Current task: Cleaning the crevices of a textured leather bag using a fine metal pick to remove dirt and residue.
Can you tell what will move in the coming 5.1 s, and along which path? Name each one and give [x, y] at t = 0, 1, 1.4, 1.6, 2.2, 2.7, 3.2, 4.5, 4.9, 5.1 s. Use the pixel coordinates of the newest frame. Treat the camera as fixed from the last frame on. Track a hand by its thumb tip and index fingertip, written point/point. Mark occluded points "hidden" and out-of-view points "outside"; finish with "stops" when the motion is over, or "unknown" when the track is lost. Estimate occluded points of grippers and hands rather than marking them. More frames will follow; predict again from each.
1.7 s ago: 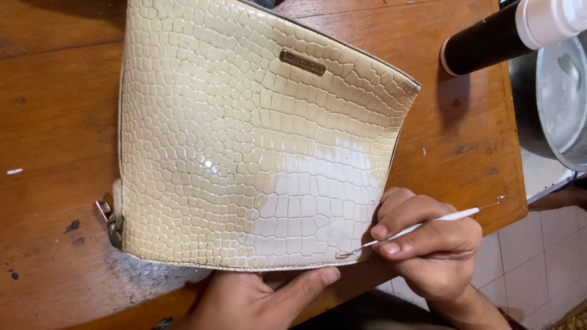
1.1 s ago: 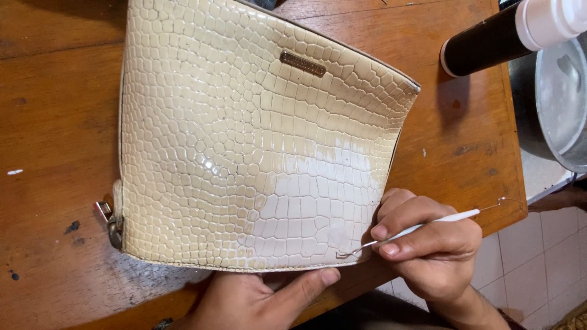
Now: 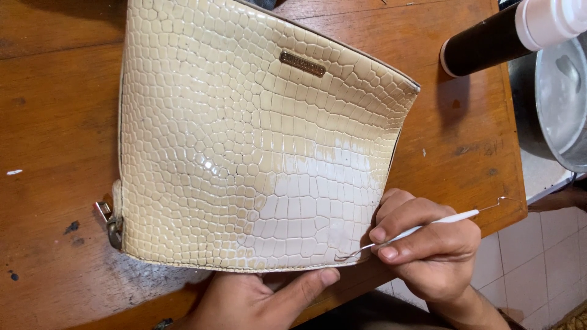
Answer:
left hand: [331, 274]/[345, 238] [332, 274]/[345, 238] [330, 274]/[343, 237] [332, 275]/[343, 237] [332, 276]/[342, 236] [333, 275]/[343, 235] [332, 274]/[344, 236] [332, 276]/[340, 232] [330, 277]/[332, 227] [330, 276]/[337, 230]
right hand: [384, 258]/[385, 261] [384, 258]/[387, 261] [383, 258]/[386, 261] [383, 258]/[386, 261] [380, 244]/[397, 237] [375, 245]/[387, 242] [379, 248]/[387, 247] [409, 241]/[418, 249] [415, 237]/[426, 226] [405, 245]/[408, 249]

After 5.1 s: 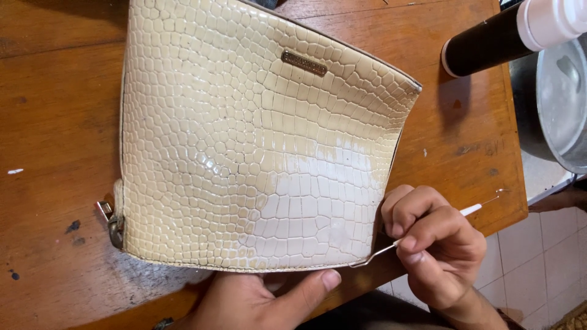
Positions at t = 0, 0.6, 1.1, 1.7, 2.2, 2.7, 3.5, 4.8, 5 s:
right hand: [405, 245]/[408, 249] [392, 249]/[393, 261] [392, 248]/[393, 258] [393, 247]/[394, 257] [392, 248]/[393, 258] [392, 247]/[394, 255] stops

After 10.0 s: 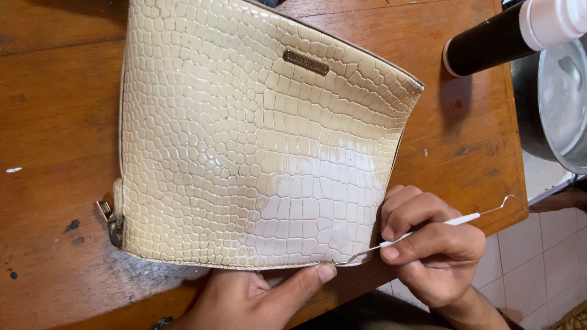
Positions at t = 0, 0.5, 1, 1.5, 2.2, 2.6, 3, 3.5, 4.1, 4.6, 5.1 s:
left hand: [330, 272]/[341, 230] [330, 272]/[339, 226] [330, 273]/[338, 229] [330, 273]/[342, 233] [330, 274]/[341, 232] [327, 276]/[332, 226] [323, 274]/[329, 227] [325, 275]/[327, 223] [327, 276]/[336, 231] stops
right hand: [390, 252]/[388, 260] [393, 247]/[393, 256] [394, 247]/[394, 254] [392, 248]/[393, 255] [390, 249]/[391, 259] [389, 258]/[390, 267] [393, 257]/[395, 266] [393, 255]/[392, 261] [389, 260]/[391, 267] [385, 263]/[387, 267] [383, 265]/[386, 268]

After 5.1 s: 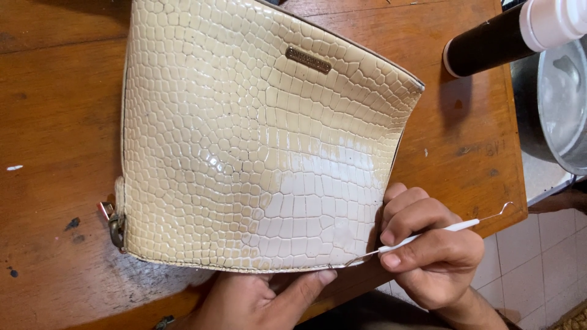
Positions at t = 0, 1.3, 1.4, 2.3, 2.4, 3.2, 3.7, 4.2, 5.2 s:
white-handled metal pick: [428, 236] [426, 229] [427, 229] [428, 228] [427, 230] [432, 223] [441, 216] [434, 232] [431, 241]
right hand: [385, 262]/[389, 265] [390, 247]/[388, 254] [391, 247]/[390, 255] [388, 247]/[388, 250] [388, 250]/[388, 256] [391, 241]/[398, 244] [402, 227]/[413, 234] [395, 244]/[397, 253] [397, 263]/[399, 263]

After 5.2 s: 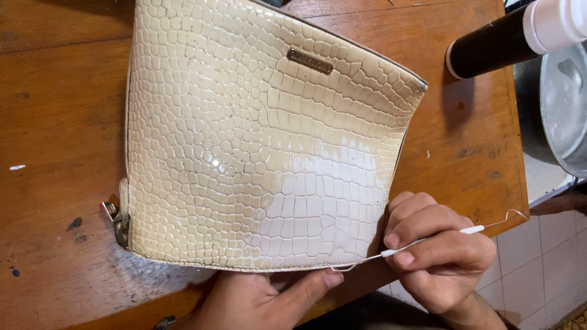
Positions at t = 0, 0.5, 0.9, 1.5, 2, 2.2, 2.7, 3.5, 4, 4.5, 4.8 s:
white-handled metal pick: [432, 241] [438, 231] [428, 246] [432, 245] [433, 238] [429, 236] [420, 246] [452, 228] [438, 236] [416, 240] [409, 241]
right hand: [397, 264]/[400, 263] [396, 241]/[407, 241] [386, 260]/[391, 262] [389, 261]/[392, 264] [392, 252]/[398, 257] [388, 250]/[393, 252] [372, 262]/[378, 271] [412, 235]/[417, 244] [401, 251]/[408, 257] [377, 259]/[378, 267] [370, 261]/[372, 268]

